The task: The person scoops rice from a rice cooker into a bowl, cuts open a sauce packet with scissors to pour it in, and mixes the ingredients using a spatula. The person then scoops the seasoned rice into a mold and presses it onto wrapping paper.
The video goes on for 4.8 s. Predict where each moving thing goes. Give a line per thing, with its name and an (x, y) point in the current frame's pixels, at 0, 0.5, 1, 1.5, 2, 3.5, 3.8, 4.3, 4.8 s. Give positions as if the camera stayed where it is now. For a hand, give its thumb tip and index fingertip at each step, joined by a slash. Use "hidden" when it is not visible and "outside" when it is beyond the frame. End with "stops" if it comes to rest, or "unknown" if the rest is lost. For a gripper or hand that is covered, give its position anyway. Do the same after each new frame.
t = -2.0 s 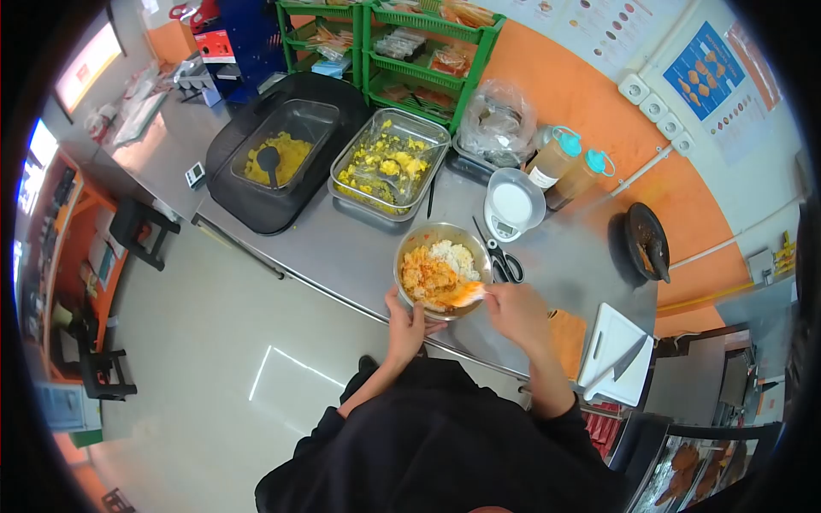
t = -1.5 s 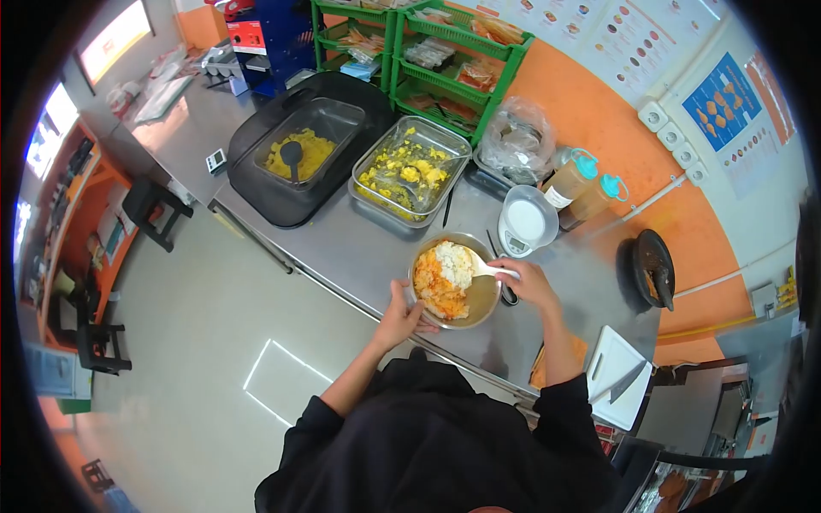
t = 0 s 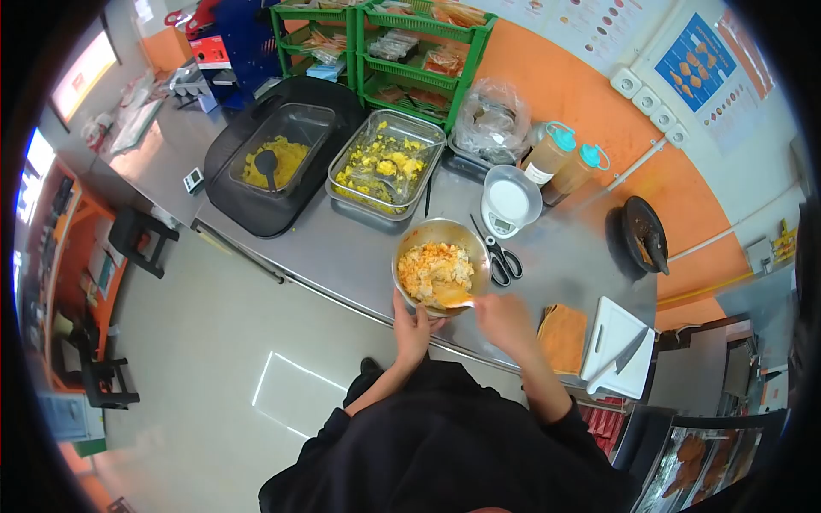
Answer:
white rice paddle: (459, 299) (481, 268) (448, 283) (448, 301) (455, 292) (443, 273) (464, 264) (454, 294) (458, 296)
left hand: (421, 304)/(399, 284) (416, 304)/(395, 277) (401, 293)/(387, 267) (409, 303)/(388, 281) (411, 302)/(390, 279) (400, 247)/(408, 236) (391, 263)/(394, 250) (397, 289)/(390, 274) (402, 290)/(394, 276)
right hand: (469, 300)/(471, 303) (490, 274)/(487, 263) (477, 296)/(462, 283) (462, 311)/(460, 302) (468, 291)/(474, 298) (473, 269)/(456, 264) (487, 288)/(477, 272) (464, 300)/(458, 295) (471, 293)/(470, 293)

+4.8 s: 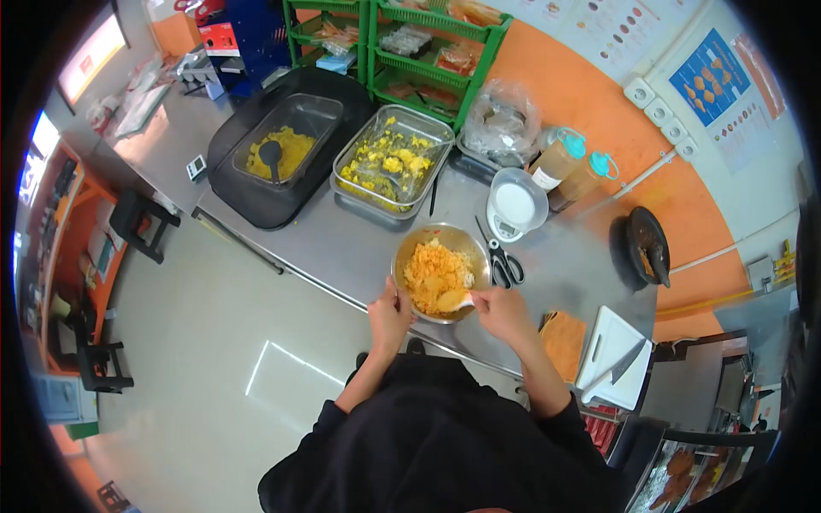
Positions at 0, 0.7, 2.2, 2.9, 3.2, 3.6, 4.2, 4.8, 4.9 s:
white rice paddle: (459, 300) (478, 257) (449, 289) (464, 248) (456, 255) (443, 276) (462, 276) (458, 262) (454, 271)
left hand: (402, 291)/(395, 276) (403, 273)/(401, 256) (397, 284)/(400, 285) (406, 281)/(400, 265) (399, 290)/(387, 271) (412, 299)/(390, 276) (412, 296)/(389, 277) (421, 305)/(389, 279) (417, 317)/(384, 289)
right hand: (473, 298)/(471, 297) (491, 259)/(491, 255) (467, 289)/(469, 290) (480, 256)/(471, 246) (495, 278)/(479, 264) (457, 286)/(456, 278) (472, 278)/(472, 278) (478, 269)/(476, 258) (479, 280)/(478, 268)

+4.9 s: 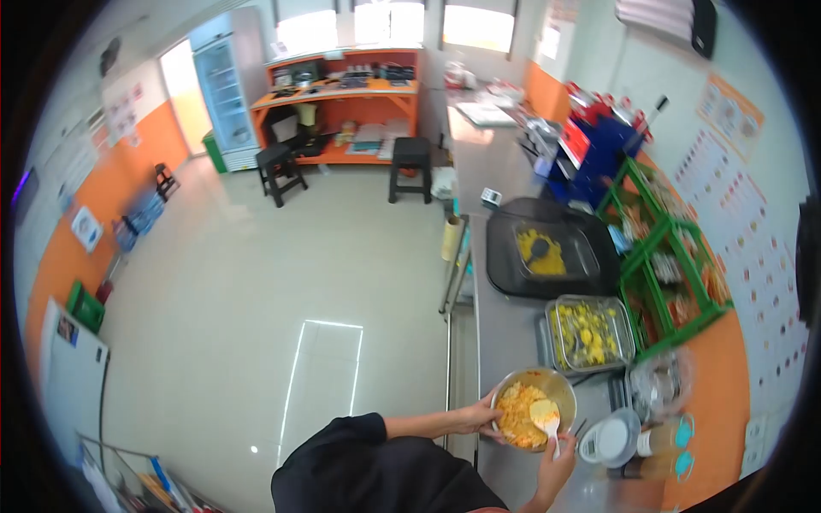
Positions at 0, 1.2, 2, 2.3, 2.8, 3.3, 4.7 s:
steel mixing bowl of rice: (534, 409) (102, 342) (60, 393) (67, 421) hidden hidden hidden
white rice paddle: (548, 419) (95, 339) (58, 387) (64, 416) hidden hidden hidden
left hand: (499, 415)/(504, 384) (99, 364)/(96, 357) (62, 395)/(65, 410) (69, 414)/(74, 432) unknown
right hand: (552, 439)/(559, 434) (103, 332)/(98, 336) (49, 363)/(48, 363) unknown

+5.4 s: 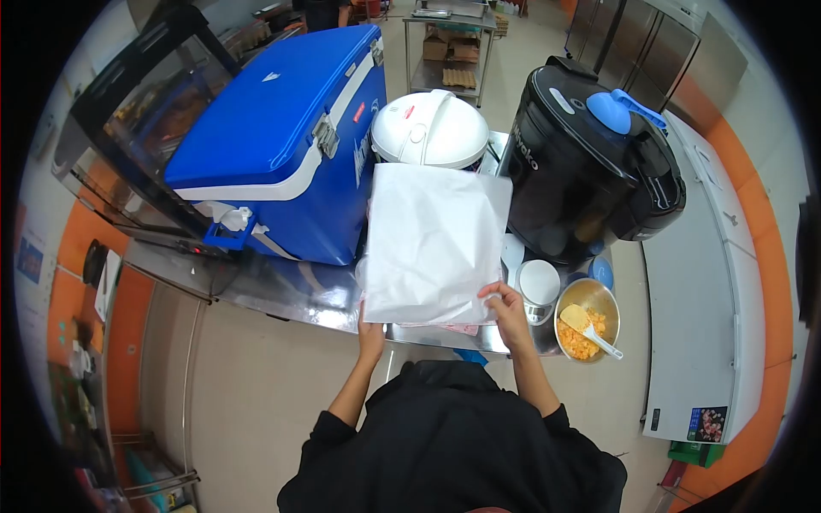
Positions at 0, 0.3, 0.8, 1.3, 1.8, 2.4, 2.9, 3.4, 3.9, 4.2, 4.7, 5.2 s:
steel mixing bowl of rice: (586, 319) (586, 319) (586, 319) (586, 319) (586, 319) (586, 319) (586, 319) (585, 319) (576, 323) (570, 326) (596, 313) (596, 313)
white rice paddle: (588, 328) (588, 328) (588, 328) (588, 328) (588, 328) (588, 328) (588, 328) (588, 323) (591, 327) (589, 329) (624, 321) (593, 318)
sheet of rice wrapping paper: (434, 244) (472, 263) (475, 276) (442, 277) (445, 260) (444, 272) (441, 275) (470, 273) stops
small translucent white cup: (373, 271) (373, 271) (373, 271) (359, 283) (388, 246) (417, 235) (407, 244) stops
blue rice mold scoop: (600, 272) (600, 272) (600, 272) (600, 272) (600, 272) (600, 272) (600, 272) (600, 272) (602, 274) (607, 275) (612, 294) (557, 279)
left hand: (381, 311)/(382, 306) (361, 309)/(365, 306) (378, 295)/(361, 281) (373, 286)/(338, 261) (398, 252)/(365, 218) (422, 249)/(413, 208) (415, 253)/(406, 217) (453, 252)/(445, 231) (558, 343)/(551, 344) (554, 349)/(549, 350) (600, 331)/(593, 324) (561, 310)/(549, 309)
right hand: (487, 302)/(481, 294) (490, 309)/(487, 303) (490, 270)/(488, 264) (464, 239)/(458, 235) (492, 227)/(479, 209) (471, 230)/(462, 215) (439, 305)/(437, 279) (600, 340)/(606, 326) (603, 309)/(603, 309) (606, 304)/(608, 303) (615, 339)/(617, 333) (607, 332)/(608, 328)

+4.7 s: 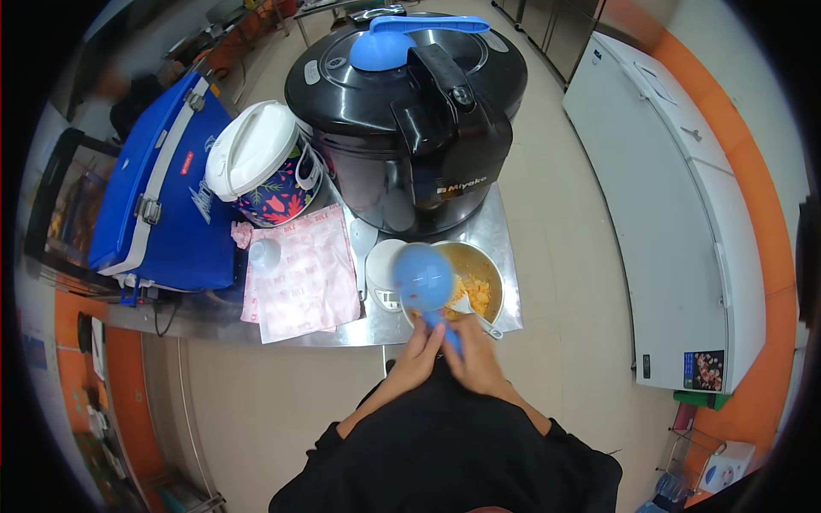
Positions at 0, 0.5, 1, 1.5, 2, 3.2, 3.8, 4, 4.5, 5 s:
white rice paddle: (467, 308) (455, 298) (494, 291) (479, 292) (492, 293) (484, 313) (475, 307) (472, 302) (505, 312) (474, 296)
blue rice mold scoop: (423, 280) (387, 263) (413, 279) (405, 258) (393, 245) (413, 248) (422, 263) (417, 262) (420, 266) (449, 291)
left hand: (432, 324)/(432, 313) (403, 296)/(396, 296) (417, 298)/(414, 293) (415, 284)/(412, 283) (391, 282)/(383, 279) (402, 289)/(388, 280) (413, 313)/(405, 301) (412, 311)/(404, 301) (405, 305)/(399, 299) (437, 315)/(437, 315)
right hand: (452, 334)/(459, 324) (478, 315)/(478, 309) (513, 291)/(514, 288) (486, 292)/(487, 289) (507, 298)/(507, 293) (497, 291)/(498, 294) (483, 312)/(484, 304) (482, 308)/(483, 299) (517, 321)/(518, 310) (493, 338)/(492, 313)

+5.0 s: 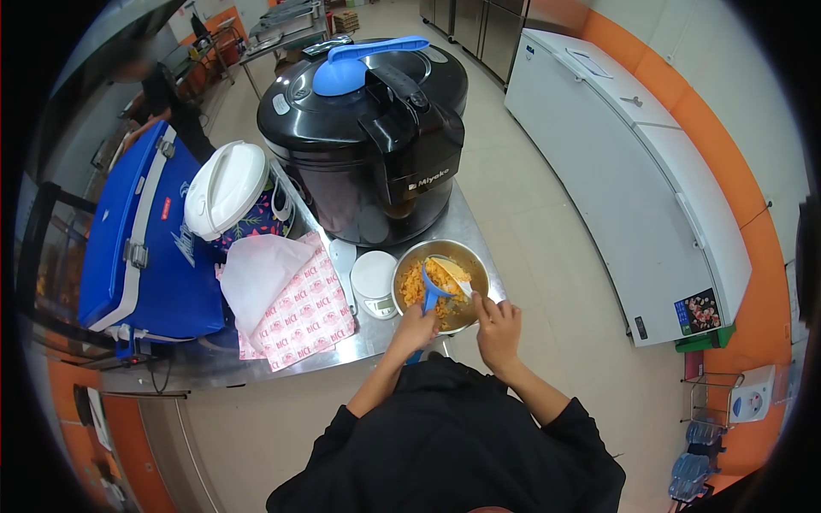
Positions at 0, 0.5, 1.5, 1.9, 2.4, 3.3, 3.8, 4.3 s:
white rice paddle: (459, 280) (451, 280) (462, 270) (442, 277) (449, 274) (468, 286) (454, 264) (487, 280)
blue rice mold scoop: (435, 283) (436, 277) (435, 276) (432, 274) (438, 272) (400, 256) stops
left hand: (430, 309)/(429, 310) (429, 309)/(429, 311) (428, 308)/(420, 301) (426, 307)/(422, 303) (429, 310)/(429, 308) (398, 303)/(388, 290) (401, 297)/(395, 279) (406, 297)/(397, 282)
right hand: (486, 313)/(480, 290) (477, 315)/(471, 290) (481, 303)/(477, 278) (462, 311)/(460, 289) (469, 306)/(465, 284) (485, 299)/(484, 289) (473, 264)/(459, 257) (512, 286)/(502, 277)

